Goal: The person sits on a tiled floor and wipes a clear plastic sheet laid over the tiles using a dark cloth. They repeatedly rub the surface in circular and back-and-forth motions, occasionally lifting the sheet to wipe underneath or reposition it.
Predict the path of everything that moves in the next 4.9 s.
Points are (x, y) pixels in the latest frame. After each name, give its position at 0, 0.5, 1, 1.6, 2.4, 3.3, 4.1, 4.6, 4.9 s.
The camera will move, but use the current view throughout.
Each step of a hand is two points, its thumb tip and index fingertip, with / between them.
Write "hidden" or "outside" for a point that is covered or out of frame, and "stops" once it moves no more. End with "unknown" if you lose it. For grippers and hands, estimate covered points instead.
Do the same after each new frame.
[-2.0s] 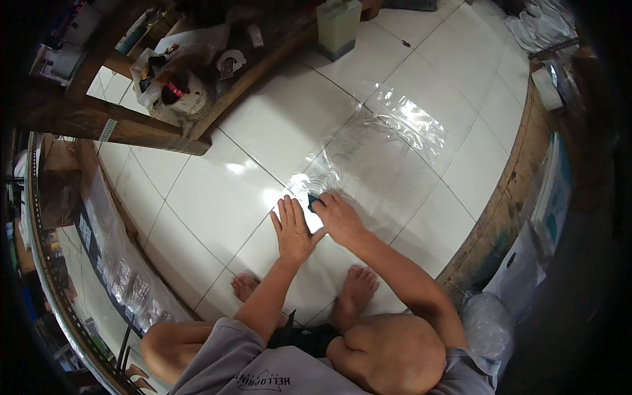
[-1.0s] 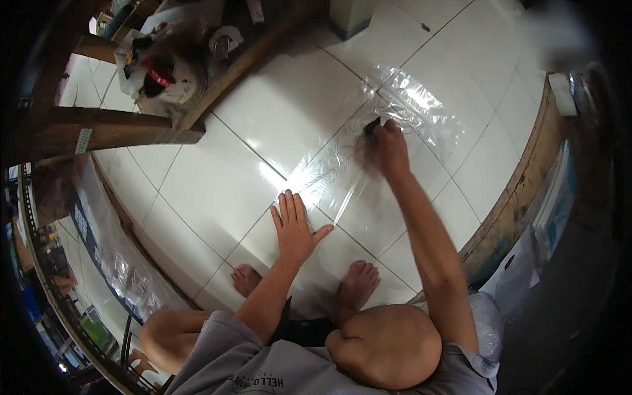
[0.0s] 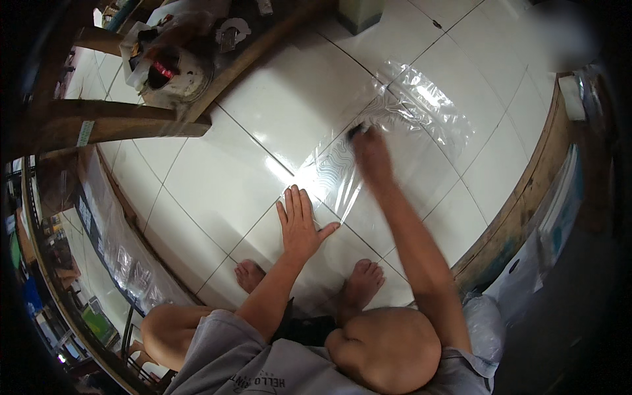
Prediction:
dark teal cloth: (354, 132) (324, 162) (307, 175) (323, 155) (350, 131) (364, 192) (395, 193) (409, 189) (438, 183)
left hand: (337, 225)/(301, 191) (331, 225)/(295, 188) (329, 224)/(293, 187) (330, 225)/(293, 189) (332, 222)/(297, 185) (347, 200)/(336, 173) (388, 193)/(384, 176) (385, 178)/(394, 164) (425, 189)/(433, 160)
right hand: (355, 142)/(355, 139) (327, 178)/(324, 170) (309, 186)/(311, 181) (324, 169)/(324, 163) (354, 141)/(355, 138) (371, 184)/(365, 179) (402, 192)/(403, 162) (434, 181)/(428, 162) (461, 178)/(455, 165)

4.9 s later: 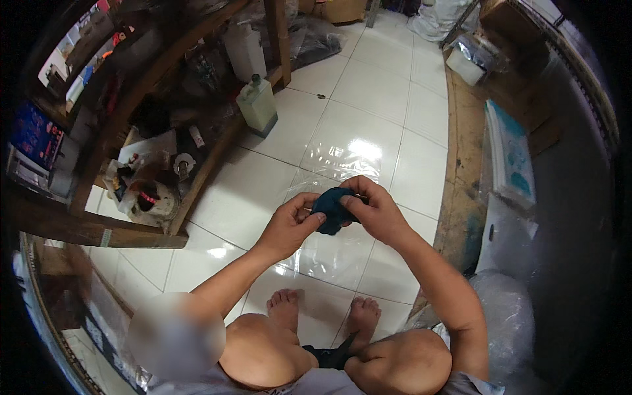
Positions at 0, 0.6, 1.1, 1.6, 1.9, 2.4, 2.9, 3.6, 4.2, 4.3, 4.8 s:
dark teal cloth: (332, 209) (301, 198) (302, 203) (310, 202) (315, 191) (340, 192) (357, 181) (350, 188) (329, 207) stops
translucent jug of yellowish liquid: (258, 107) (258, 107) (258, 107) (258, 107) (258, 107) (259, 104) (288, 145) (279, 197) (253, 154) stops
left hand: (322, 216)/(324, 197) (291, 196)/(290, 182) (292, 206)/(286, 203) (299, 201)/(306, 201) (304, 188)/(310, 191) (260, 107)/(241, 87) (279, 159)/(266, 127) (308, 215)/(329, 175) (313, 199)/(333, 182) (317, 196)/(336, 179) (315, 191)/(336, 174)
right hand: (344, 197)/(340, 192) (306, 188)/(308, 179) (312, 205)/(312, 202) (314, 203)/(313, 198) (320, 194)/(319, 189) (346, 192)/(347, 188) (364, 181)/(362, 176) (355, 192)/(355, 188) (336, 196)/(330, 193) stops

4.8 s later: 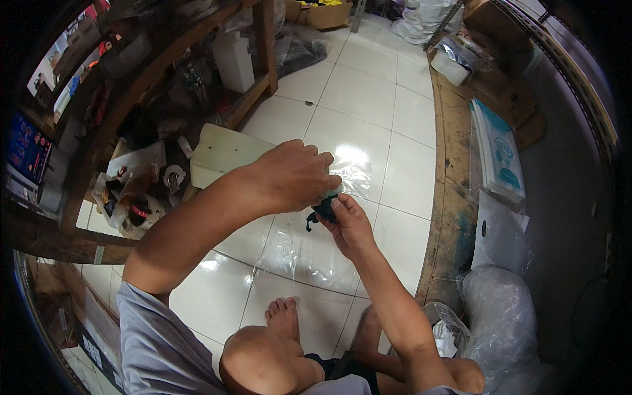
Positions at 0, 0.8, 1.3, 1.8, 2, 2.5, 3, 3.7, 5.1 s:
dark teal cloth: (325, 209) (359, 195) (361, 211) (323, 243) (308, 255) (288, 265) (317, 192) (313, 196) (274, 262)
translucent jug of yellowish liquid: (247, 163) (267, 132) (250, 116) (243, 120) stops
left hand: (311, 198)/(331, 180) (258, 126)/(248, 109) (248, 111)/(231, 102) (267, 253)/(252, 234) (278, 298)/(265, 277) (308, 316)/(306, 298) (307, 315)/(306, 296) (304, 314)/(306, 297) (302, 317)/(304, 300)
right hand: (334, 199)/(328, 196) (369, 192)/(360, 187) (367, 212)/(363, 207) (327, 248)/(325, 239) (313, 262)/(311, 253) (298, 276)/(293, 270) (323, 197)/(321, 193) (318, 203)/(319, 199) (281, 270)/(278, 268)

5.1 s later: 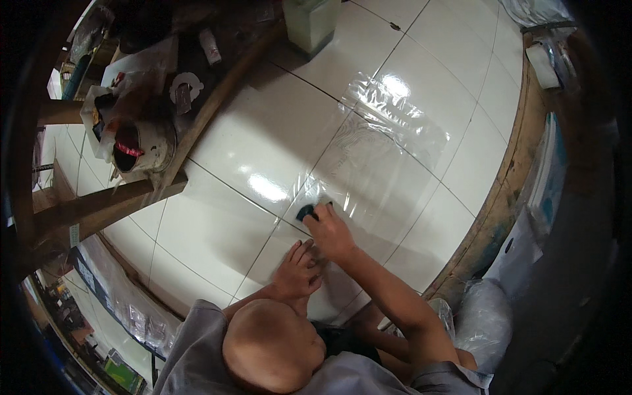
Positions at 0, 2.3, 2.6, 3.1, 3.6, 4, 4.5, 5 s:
dark teal cloth: (307, 212) (354, 132) (305, 197) (361, 128) (346, 132) (408, 165) (411, 161) (394, 141)
left hand: (319, 279)/(327, 261) (306, 276)/(306, 255) (304, 273)/(305, 253) (298, 254)/(299, 232) (328, 141)/(354, 104) (325, 142)/(355, 104) unknown
right hand: (313, 225)/(310, 221) (347, 149)/(351, 145) (313, 208)/(314, 203) (365, 133)/(366, 127) (347, 138)/(347, 130) (407, 164)/(411, 159) (407, 162)/(411, 159) (391, 144)/(395, 141)

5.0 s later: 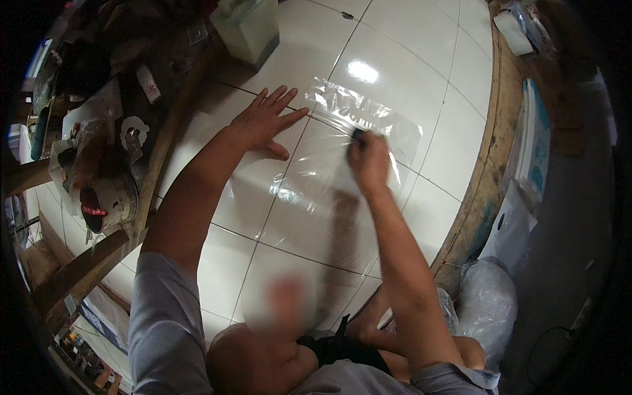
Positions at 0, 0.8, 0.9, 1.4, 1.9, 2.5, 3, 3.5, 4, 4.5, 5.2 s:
dark teal cloth: (357, 139) (412, 163) (410, 158) (400, 155) (312, 137) (379, 164) (405, 188) (385, 181) (352, 169) (343, 155) (393, 181)
right hand: (354, 143)/(358, 138) (408, 165)/(412, 161) (405, 160)/(409, 155) (398, 160)/(402, 153) (315, 142)/(317, 138) (374, 163)/(379, 157) (403, 181)/(408, 178) (388, 176)/(390, 173) (357, 165)/(359, 161) (343, 160)/(344, 152) (392, 180)/(397, 173)

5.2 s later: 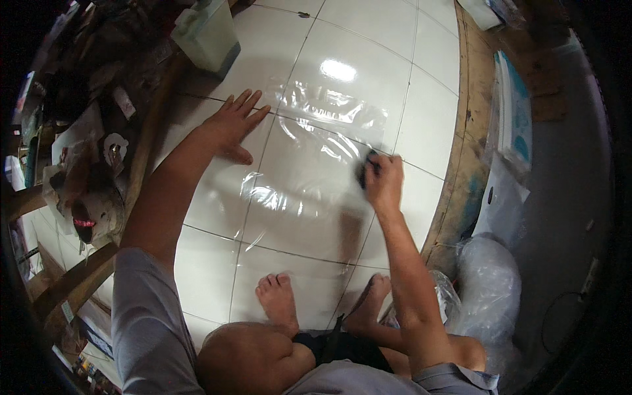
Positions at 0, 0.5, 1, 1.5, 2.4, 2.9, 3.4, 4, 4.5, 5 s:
dark teal cloth: (367, 168) (352, 172) (275, 161) (366, 179) (257, 176) (373, 216) (277, 188) (271, 193) (358, 213) (333, 211)
right hand: (367, 167)/(370, 159) (354, 170)/(354, 167) (275, 168)/(283, 164) (365, 178)/(367, 171) (270, 187)/(271, 183) (375, 211)/(377, 206) (284, 196)/(283, 191) (281, 201)/(281, 197) (358, 210)/(360, 203) (333, 215)/(333, 210)

